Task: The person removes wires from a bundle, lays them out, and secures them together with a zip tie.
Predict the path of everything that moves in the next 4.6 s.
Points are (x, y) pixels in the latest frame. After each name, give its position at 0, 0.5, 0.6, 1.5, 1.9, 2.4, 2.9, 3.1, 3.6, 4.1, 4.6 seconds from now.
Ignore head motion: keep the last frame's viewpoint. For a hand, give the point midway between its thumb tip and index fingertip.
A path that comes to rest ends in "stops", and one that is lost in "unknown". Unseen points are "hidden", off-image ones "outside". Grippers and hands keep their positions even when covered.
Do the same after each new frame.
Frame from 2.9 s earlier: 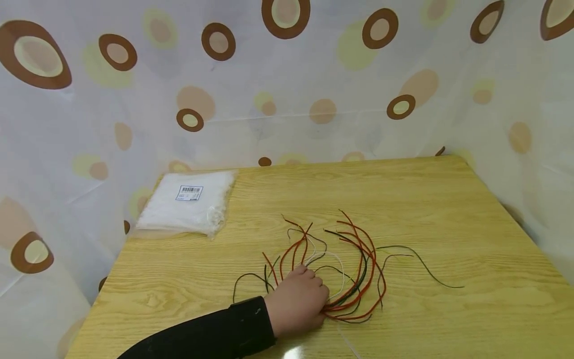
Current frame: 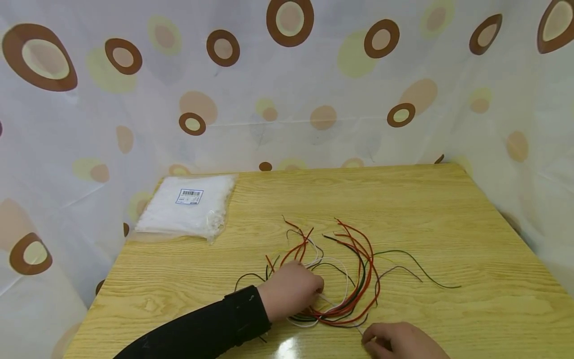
white zip tie: (346, 316) (339, 320) (338, 319) (335, 312) stops
left hand: (319, 289) (330, 291) (333, 292) (332, 286) (328, 286) (330, 286) (331, 287) (331, 288) (331, 287) (334, 287) (336, 283)
right hand: (366, 339) (354, 326) (350, 318) (336, 296) stops

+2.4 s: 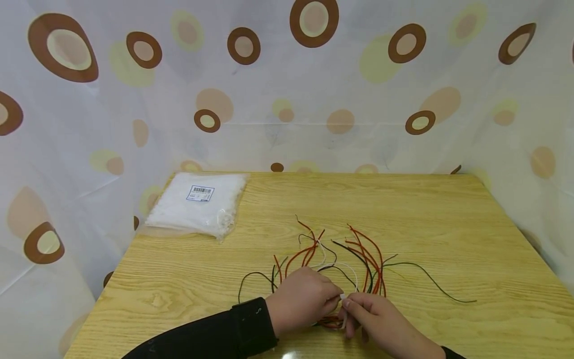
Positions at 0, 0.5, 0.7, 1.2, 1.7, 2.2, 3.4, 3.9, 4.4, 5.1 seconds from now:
bundle of red, black and white wires: (332, 321) (333, 322) (333, 322) (334, 322) (334, 323) (334, 323) (332, 318) (332, 316) (333, 314) (341, 306)
white zip tie: (343, 322) (345, 323) (345, 323) (345, 324) (345, 324) (347, 323) (348, 312) (346, 310) (347, 308) (347, 296)
right hand: (345, 305) (347, 305) (347, 305) (348, 305) (347, 306) (347, 306) (346, 289) (350, 285) (354, 286) (361, 278)

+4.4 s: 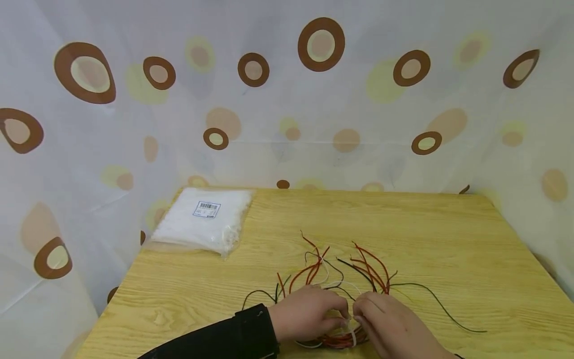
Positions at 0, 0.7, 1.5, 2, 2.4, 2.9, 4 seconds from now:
bundle of red, black and white wires: (338, 340) (347, 331) (349, 332) (343, 335) (343, 335) (337, 336) hidden
white zip tie: (352, 334) (352, 321) (346, 317) (342, 299) (337, 298) (330, 290) hidden
left hand: (350, 318) (346, 325) (345, 329) (340, 321) (343, 333) (340, 332) unknown
right hand: (360, 312) (367, 304) (361, 292) (353, 261) (348, 257) (344, 313) unknown

